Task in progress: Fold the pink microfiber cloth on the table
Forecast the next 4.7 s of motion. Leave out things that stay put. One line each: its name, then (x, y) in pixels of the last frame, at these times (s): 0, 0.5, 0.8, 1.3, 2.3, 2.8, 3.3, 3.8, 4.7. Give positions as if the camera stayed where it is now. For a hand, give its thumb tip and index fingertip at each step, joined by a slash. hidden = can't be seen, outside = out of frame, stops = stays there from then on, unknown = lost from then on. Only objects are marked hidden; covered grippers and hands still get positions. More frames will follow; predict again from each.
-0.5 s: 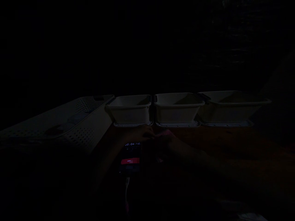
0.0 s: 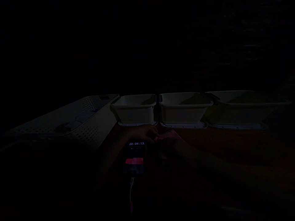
pink microfiber cloth: (169, 137) (170, 137) (171, 139) (171, 139) (162, 148) (164, 151) (166, 150) (163, 145) (166, 146)
left hand: (154, 143)/(160, 139) (156, 141)/(162, 137) (158, 138)/(161, 136) (157, 136)/(158, 135) (157, 138)/(159, 136) (157, 138)/(158, 136) (156, 136)/(160, 135) (155, 138)/(160, 134) (155, 136)/(159, 134)
right hand: (162, 155)/(154, 152) (160, 157)/(154, 152) (161, 160)/(152, 150) (163, 166)/(152, 152) (163, 158)/(156, 139) (166, 149)/(160, 144) (171, 142)/(167, 137) (164, 157)/(156, 146) (167, 151)/(160, 148)

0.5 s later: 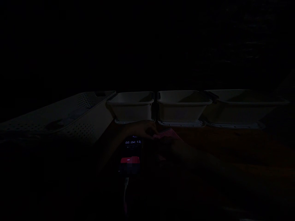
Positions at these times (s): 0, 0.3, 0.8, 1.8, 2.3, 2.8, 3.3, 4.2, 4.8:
pink microfiber cloth: (168, 136) (169, 138) (168, 139) (160, 148) (161, 150) (163, 149) (160, 145) (163, 146) (162, 143)
right hand: (157, 157)/(151, 151) (158, 160)/(149, 149) (160, 166)/(149, 151) (160, 158)/(153, 138) (163, 148)/(157, 143) (169, 141)/(165, 136) (161, 156)/(153, 145) (164, 151)/(158, 147) (158, 153)/(150, 146)

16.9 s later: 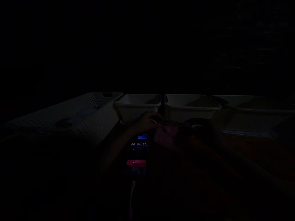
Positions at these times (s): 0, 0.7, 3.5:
left hand: (163, 125)/(163, 121) (161, 136)/(163, 132) (153, 141)/(161, 138)
right hand: (187, 128)/(185, 126) (191, 137)/(187, 132) unknown

